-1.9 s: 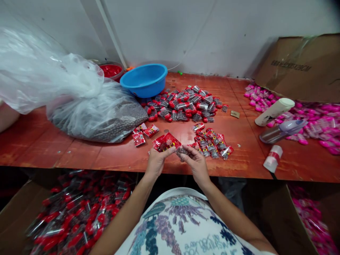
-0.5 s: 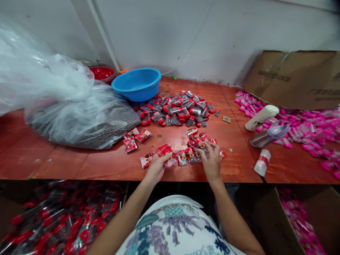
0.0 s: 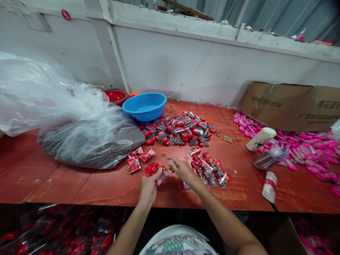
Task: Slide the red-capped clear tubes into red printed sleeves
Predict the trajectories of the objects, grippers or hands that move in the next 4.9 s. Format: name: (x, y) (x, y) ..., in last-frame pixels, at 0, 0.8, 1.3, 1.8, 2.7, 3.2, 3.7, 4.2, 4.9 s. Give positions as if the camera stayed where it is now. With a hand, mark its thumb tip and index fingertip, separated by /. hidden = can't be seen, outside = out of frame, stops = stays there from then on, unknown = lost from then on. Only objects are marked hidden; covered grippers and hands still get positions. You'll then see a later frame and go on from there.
red-capped clear tube: hidden (173, 169) (174, 173) (172, 178) (175, 175) (175, 175) (175, 175) (180, 172) (178, 177)
left hand: (164, 169)/(160, 167) (158, 167)/(156, 167) (161, 168)/(158, 167) (164, 169)/(160, 165) (174, 173)/(168, 168) (176, 174)/(169, 165) (177, 176)/(170, 165) (170, 172)/(166, 164) (177, 177)/(172, 170)
right hand: (172, 161)/(168, 156) (181, 172)/(182, 164) (179, 180)/(180, 172) (179, 183)/(178, 176) (182, 185)/(182, 176) (182, 185)/(183, 177) (182, 185)/(183, 178) (187, 181)/(187, 174) (184, 184)/(184, 176)

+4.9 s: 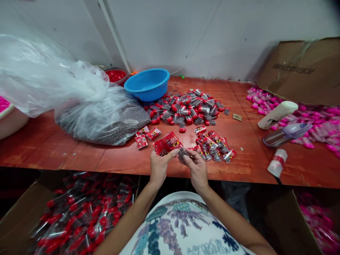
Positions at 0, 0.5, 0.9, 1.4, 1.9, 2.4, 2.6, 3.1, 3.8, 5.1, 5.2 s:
stack of red printed sleeves: (161, 146) (162, 146) (166, 149) (172, 153) (164, 148) (157, 151) (155, 152) (155, 152) (156, 148) (158, 145) (158, 146)
red-capped clear tube: (180, 150) (177, 151) (179, 152) (192, 147) (191, 142) hidden hidden hidden hidden hidden hidden
red-capped clear tube: hidden hidden hidden hidden hidden (180, 132) (172, 140) (168, 147) (171, 155) (175, 148) (174, 148)
left hand: (179, 150)/(174, 144) (177, 151)/(172, 145) (180, 155)/(176, 151) (179, 151)/(176, 147) (171, 148)/(168, 145) (160, 146)/(158, 146) (157, 145)/(155, 146) (158, 144)/(155, 144) (167, 147)/(162, 147) (167, 147)/(164, 149) (167, 147)/(163, 150)
right hand: (185, 157)/(186, 150) (183, 158)/(184, 151) (183, 159)/(182, 150) (196, 150)/(196, 148) (175, 150)/(172, 143) (180, 133)/(177, 132) (172, 141)/(172, 141) (170, 147)/(168, 144) (172, 152)/(171, 149) (179, 154)/(180, 146) (178, 155)/(179, 147)

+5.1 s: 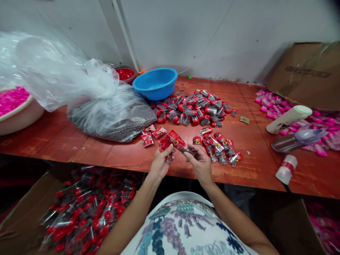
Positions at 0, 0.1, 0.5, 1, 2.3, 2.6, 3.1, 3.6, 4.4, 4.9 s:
stack of red printed sleeves: (165, 144) (166, 144) (166, 144) (167, 144) (175, 147) (185, 150) (193, 148) (221, 162) (235, 182) (207, 130)
red-capped clear tube: (182, 147) (181, 147) (181, 148) (182, 148) (187, 149) (196, 153) hidden hidden hidden hidden
pile of red-sleeved tubes: (219, 149) (219, 149) (219, 149) (219, 149) (219, 149) (219, 149) (210, 146) (232, 160) (249, 201) hidden
red-sleeved tube: hidden hidden hidden hidden hidden hidden hidden (248, 147) (253, 149) (241, 146)
thin translucent plastic bag: hidden hidden hidden hidden (246, 198) hidden hidden hidden (258, 212) hidden
left hand: (174, 145)/(171, 147) (174, 145)/(170, 149) (180, 150)/(174, 145) (182, 150)/(174, 140) (187, 150)/(180, 149) (196, 154)/(190, 153) (203, 156)/(195, 141) (232, 176)/(222, 152) (244, 189)/(239, 182) (209, 136)/(211, 126)
right hand: (186, 154)/(187, 146) (185, 154)/(186, 147) (184, 156)/(184, 148) (185, 156)/(185, 148) (188, 158)/(187, 148) (195, 161)/(196, 156) (218, 156)/(226, 137) (232, 171)/(236, 156) (275, 211)/(270, 206) (221, 143)/(226, 134)

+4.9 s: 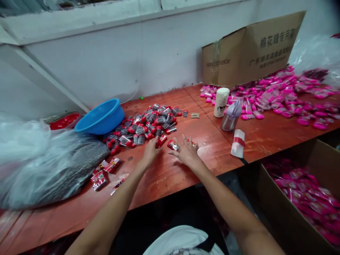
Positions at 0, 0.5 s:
stack of red printed sleeves: (158, 143) (189, 183)
red-sleeved tube: (174, 146) (193, 172)
red-sleeved tube: (162, 140) (195, 166)
red-sleeved tube: (191, 145) (204, 174)
left hand: (162, 148)/(161, 137) (187, 185)/(195, 177)
right hand: (172, 151)/(175, 139) (211, 185)/(201, 177)

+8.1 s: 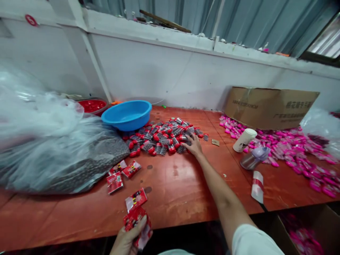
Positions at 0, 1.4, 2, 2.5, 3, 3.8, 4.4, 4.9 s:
stack of red printed sleeves: (138, 224) (153, 202) (151, 200) (148, 195) (146, 193) (152, 200) (159, 204) (150, 198)
red-capped clear tube: hidden (171, 178) (170, 194) (170, 199) (168, 201) (167, 200) (188, 194) (189, 196)
left hand: (152, 219)/(146, 216) (160, 196)/(155, 194) (156, 190)/(153, 190) (162, 193)/(157, 190) (165, 197)/(159, 193) (168, 205)/(165, 200) (167, 202)/(163, 194) (155, 194)/(150, 192)
right hand: (184, 143)/(186, 136) (171, 185)/(169, 178) (174, 201)/(171, 189) (172, 204)/(169, 192) (171, 208)/(166, 196) (171, 206)/(169, 197) (184, 200)/(185, 187) (174, 175)/(174, 170)

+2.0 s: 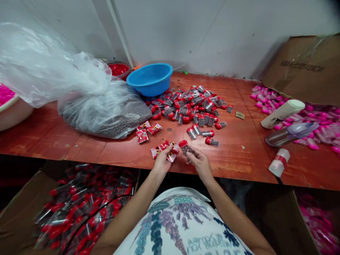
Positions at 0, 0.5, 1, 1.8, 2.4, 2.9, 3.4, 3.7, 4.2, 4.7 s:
stack of red printed sleeves: (169, 150) (167, 145) (165, 143) (170, 149) (175, 154) (168, 149) (164, 148) (164, 148) (162, 144) (162, 143)
red-capped clear tube: (185, 148) (185, 151) (183, 151) (182, 151) (201, 152) stops
red-capped clear tube: (192, 133) (192, 133) (192, 133) (192, 133) (192, 133) (192, 132) (180, 148) (182, 147) (179, 150) (179, 151)
left hand: (173, 144)/(170, 143) (178, 146)/(174, 143) (181, 148)/(176, 145) (183, 155)/(181, 151) (182, 153)/(179, 148) (172, 146)/(168, 145) (168, 144)/(165, 143) (169, 144)/(166, 143) (173, 146)/(170, 143) (178, 150)/(173, 146)
right hand: (188, 153)/(186, 145) (186, 155)/(184, 147) (185, 157)/(182, 149) (185, 157)/(184, 151) (197, 156)/(199, 147) (189, 137)/(189, 133) (184, 151)/(180, 147) (185, 150)/(181, 146) (183, 155)/(179, 149) (184, 156)/(179, 151)

